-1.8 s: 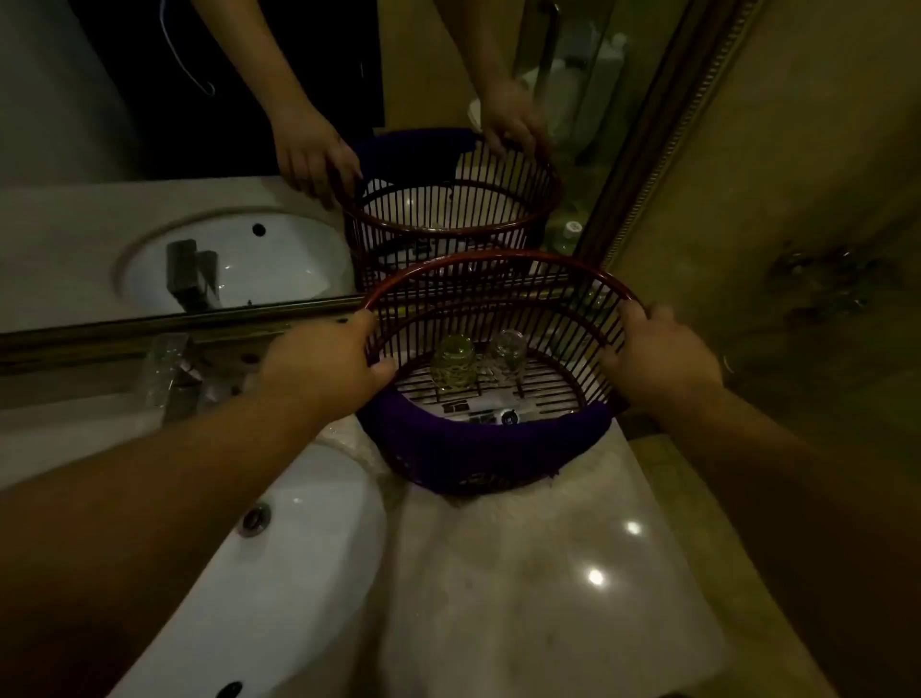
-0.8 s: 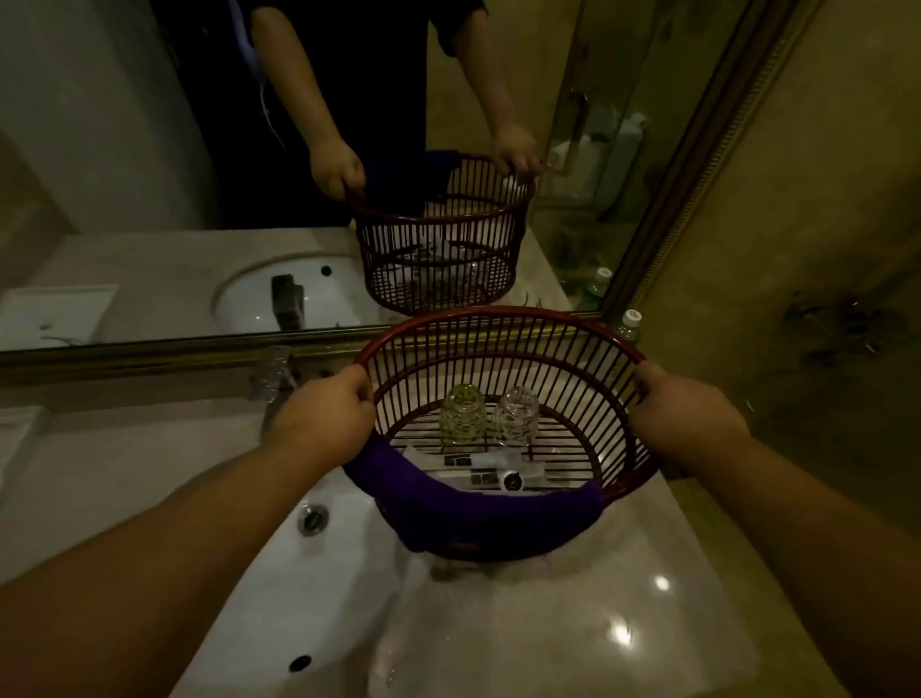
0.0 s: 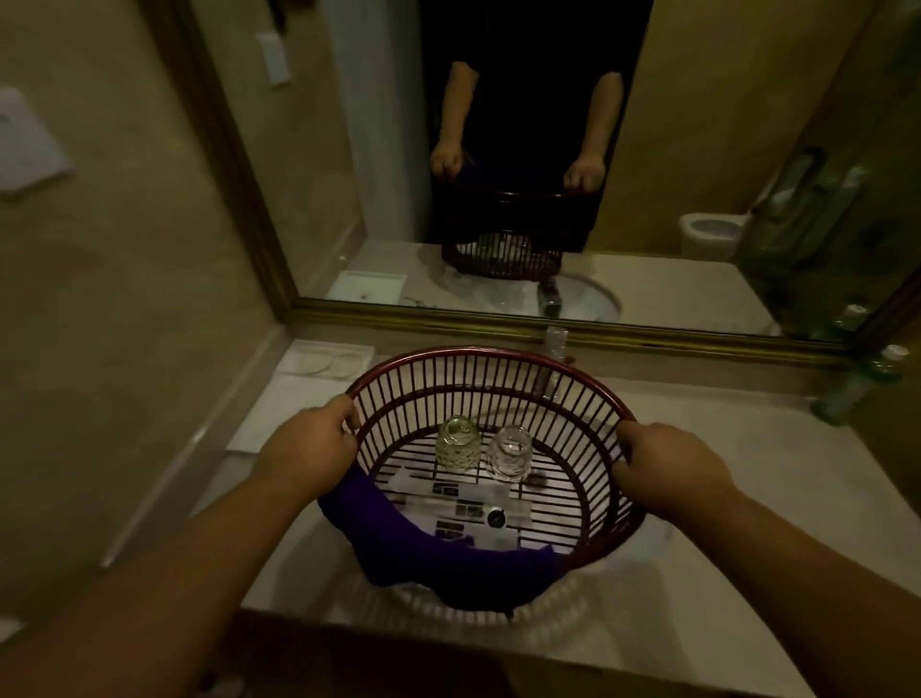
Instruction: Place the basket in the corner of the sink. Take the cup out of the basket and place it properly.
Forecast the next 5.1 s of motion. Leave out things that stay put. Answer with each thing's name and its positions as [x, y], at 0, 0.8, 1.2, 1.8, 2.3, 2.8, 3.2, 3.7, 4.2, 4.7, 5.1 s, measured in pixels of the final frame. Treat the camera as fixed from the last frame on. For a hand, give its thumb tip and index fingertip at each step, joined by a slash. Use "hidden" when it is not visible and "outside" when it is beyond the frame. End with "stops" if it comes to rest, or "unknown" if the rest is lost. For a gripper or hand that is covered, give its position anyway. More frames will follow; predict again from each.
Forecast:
red slatted plastic basket: [485, 475] [273, 508] [257, 496] [252, 485] [253, 482] [268, 479] [267, 475] [263, 469] [268, 466] [268, 431] [256, 421]
green glass cup: [459, 443] [459, 443] [459, 443] [459, 443] [459, 443] [459, 443] [248, 460] [224, 463] [174, 319] [269, 340] [289, 345]
left hand: [344, 429]/[352, 425] [117, 491]/[132, 483] [110, 459]/[119, 451] [139, 453]/[131, 407] [201, 414]/[188, 368] [193, 393]/[189, 387] [206, 392]/[192, 389] [205, 391]/[191, 388] [204, 397]/[194, 392] [206, 401]/[197, 392] [208, 407]/[190, 398]
right hand: [612, 458]/[615, 452] [394, 475]/[398, 468] [371, 467]/[377, 462] [347, 458]/[365, 446] [296, 441]/[302, 419] [242, 448]/[247, 424] [250, 470]/[250, 440] [235, 476]/[229, 432] [169, 336]/[190, 291] [273, 346]/[276, 309] [290, 350]/[293, 321]

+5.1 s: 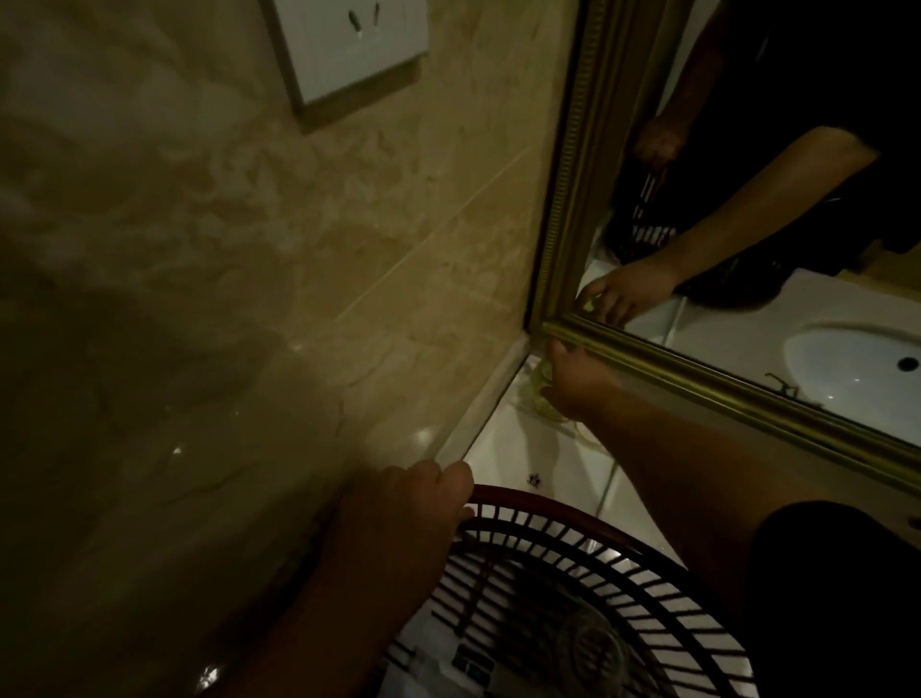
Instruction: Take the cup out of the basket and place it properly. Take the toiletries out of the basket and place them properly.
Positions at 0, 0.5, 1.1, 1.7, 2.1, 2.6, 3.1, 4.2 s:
red slatted plastic basket: [554, 612] [576, 655] outside outside outside [569, 689] [570, 639] outside
clear glass cup: [590, 651] [590, 651] [574, 649] [540, 646] [570, 561] [609, 419] [601, 414] [606, 407]
left hand: [464, 523]/[450, 513] [467, 503]/[450, 494] [462, 509]/[446, 494] [521, 533]/[504, 479] [510, 516]/[499, 499] [511, 536]/[492, 509] [514, 526]/[500, 500] [517, 531]/[505, 477]
right hand: [542, 391]/[552, 344] [556, 365]/[550, 343] [560, 685]/[569, 612] [533, 674]/[554, 599] [546, 557]/[577, 474] [596, 406]/[617, 368] [595, 407]/[606, 382] [522, 634]/[530, 592]

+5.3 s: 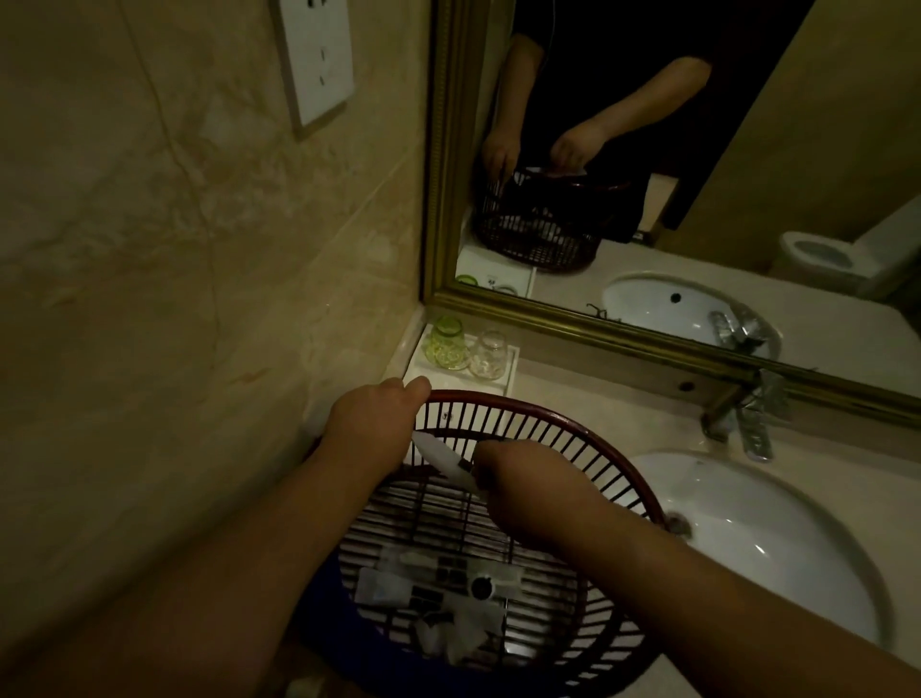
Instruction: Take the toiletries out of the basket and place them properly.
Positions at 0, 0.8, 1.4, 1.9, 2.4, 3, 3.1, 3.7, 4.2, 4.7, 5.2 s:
red slatted plastic basket: [482, 547] [494, 516] [489, 480] [497, 486] [490, 535] [493, 546] [492, 545] [492, 541] [481, 543] [492, 519] [500, 481]
long white toiletry packet with black label: [458, 466] [443, 345] [420, 392] [421, 397] [425, 373] stops
long translucent toothbrush packet: [449, 570] [449, 570] [449, 570] [449, 570] [449, 570] [449, 570] [412, 562] [421, 555] [453, 484] [450, 330] [435, 391]
left hand: [385, 428]/[409, 398] [400, 433]/[410, 400] [399, 413]/[416, 391] [390, 418]/[410, 392] [395, 420]/[412, 392] [383, 417]/[408, 384] [384, 419]/[408, 386] [388, 422]/[408, 389] [387, 423]/[406, 395] [393, 427]/[409, 399] [397, 427]/[410, 399]
right hand: [493, 490]/[479, 480] [476, 334]/[458, 334] [426, 383]/[412, 373] [427, 374]/[413, 367] [452, 401]/[449, 403] [444, 600]/[448, 575] [435, 575]/[441, 557] [457, 568]/[457, 550] [481, 486]/[468, 474] [471, 329]/[458, 326] [460, 382]/[441, 381]

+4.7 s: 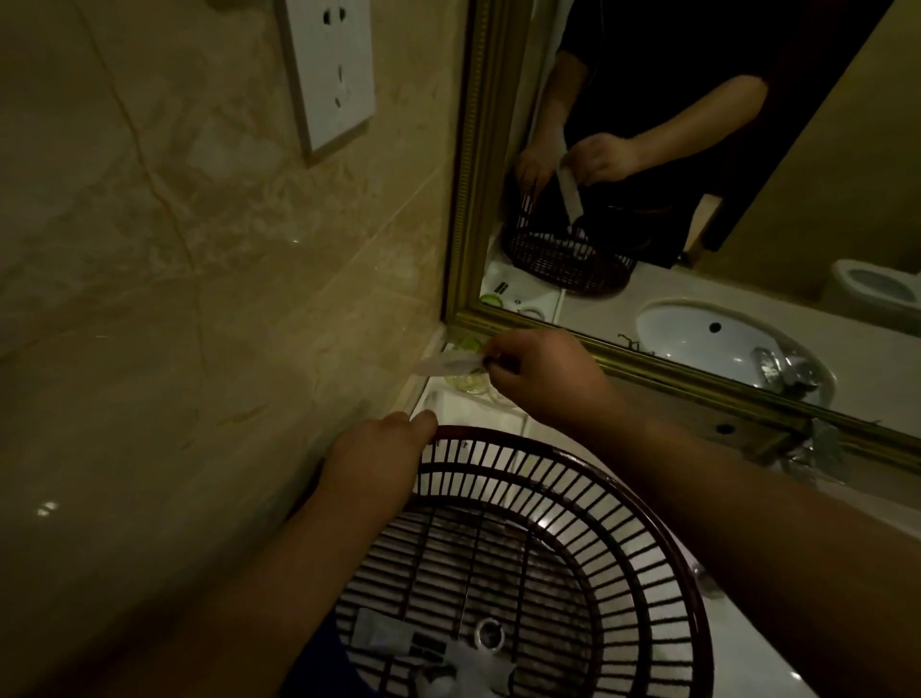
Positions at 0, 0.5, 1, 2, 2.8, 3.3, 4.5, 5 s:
red slatted plastic basket: [501, 576] [513, 533] [509, 529] [494, 607] [494, 607] [483, 598] [498, 535] [503, 581]
long translucent toothbrush packet: [468, 363] [452, 416] [450, 410] hidden hidden hidden hidden hidden
long white toiletry packet with dark label: [426, 646] [426, 646] [426, 646] [426, 646] [453, 574] [484, 469] [458, 428] [465, 419]
right hand: [490, 365]/[477, 360] [478, 411]/[459, 407] [462, 458]/[438, 423] [465, 581]/[460, 571] [463, 596]/[465, 597] [481, 488]/[467, 485] [448, 427]/[460, 426] [471, 388]/[475, 398]

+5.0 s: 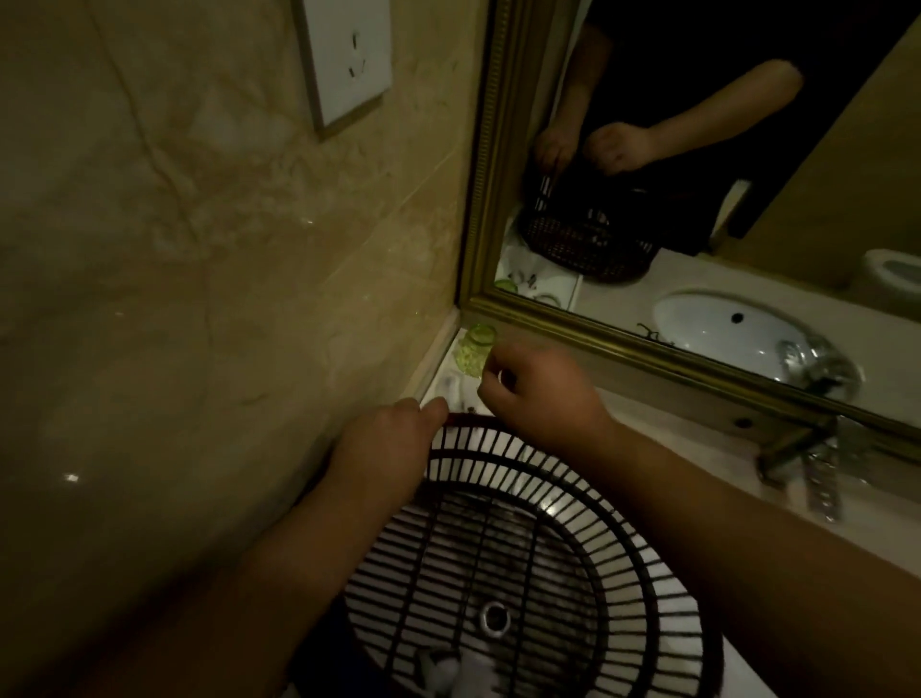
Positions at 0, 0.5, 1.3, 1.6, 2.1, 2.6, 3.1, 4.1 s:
red slatted plastic basket: [511, 568] [504, 597] [492, 586] [495, 575] [508, 551] [517, 529] [513, 553] [496, 596]
small white toiletry sachet: [456, 672] [454, 679] [468, 522] [484, 412] [511, 395] [505, 419] [519, 417] [519, 417]
small round black-and-white container: [495, 619] [495, 619] [495, 619] [495, 619] [495, 619] [495, 619] [495, 619] [482, 604]
right hand: [483, 375]/[487, 385] [456, 674]/[458, 645] [466, 518]/[494, 544] [500, 396]/[504, 425] [519, 381]/[522, 388] [506, 428]/[517, 426] [512, 360]/[518, 371] [478, 613]/[477, 595]

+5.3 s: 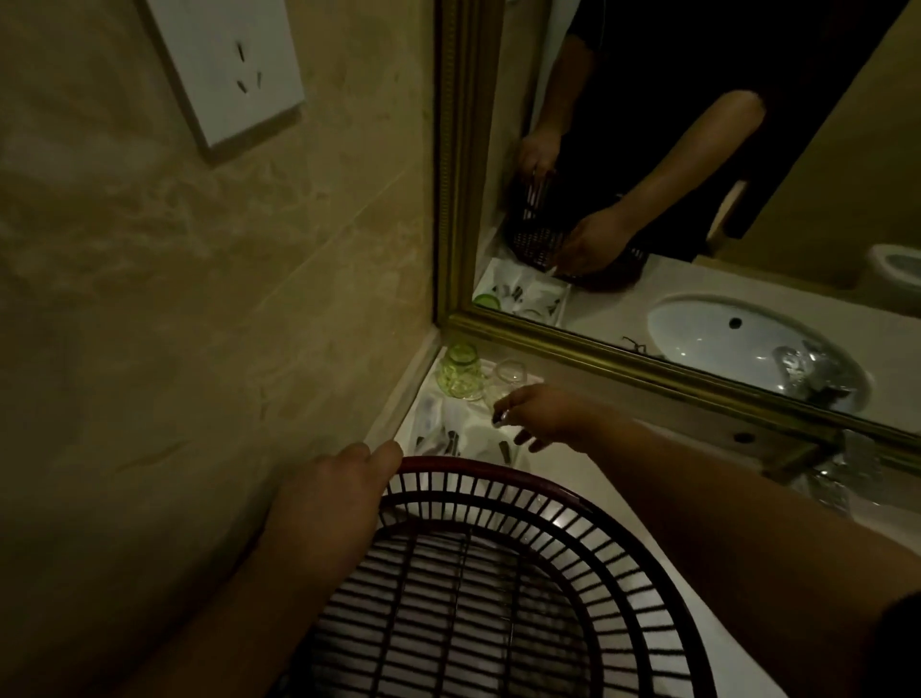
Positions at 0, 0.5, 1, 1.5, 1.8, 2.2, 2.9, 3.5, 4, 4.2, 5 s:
red slatted plastic basket: [482, 593] [486, 573] [487, 572] [490, 558] [488, 552] [491, 554] [491, 552] [490, 554] [490, 557] [485, 562] [491, 579]
long white toiletry packet with black label: [423, 436] [423, 436] [423, 436] [423, 436] [419, 422] [427, 427] [426, 427] [404, 441] stops
left hand: [375, 488]/[390, 464] [373, 498]/[390, 472] [379, 496]/[388, 476] [387, 484]/[393, 465] [388, 488]/[388, 459] [384, 486]/[389, 466] [381, 488]/[388, 472] [384, 503]/[389, 469] [387, 496]/[390, 462] [384, 495]/[384, 464] [393, 513]/[388, 483]
right hand: [509, 422]/[498, 419] [511, 446]/[494, 442] [493, 441]/[458, 423] [469, 462]/[453, 444] [443, 472]/[414, 445] [452, 478]/[436, 454] [449, 469]/[441, 461] [448, 458]/[423, 443] [452, 474]/[429, 458] [464, 455]/[454, 452] [472, 478]/[449, 471]

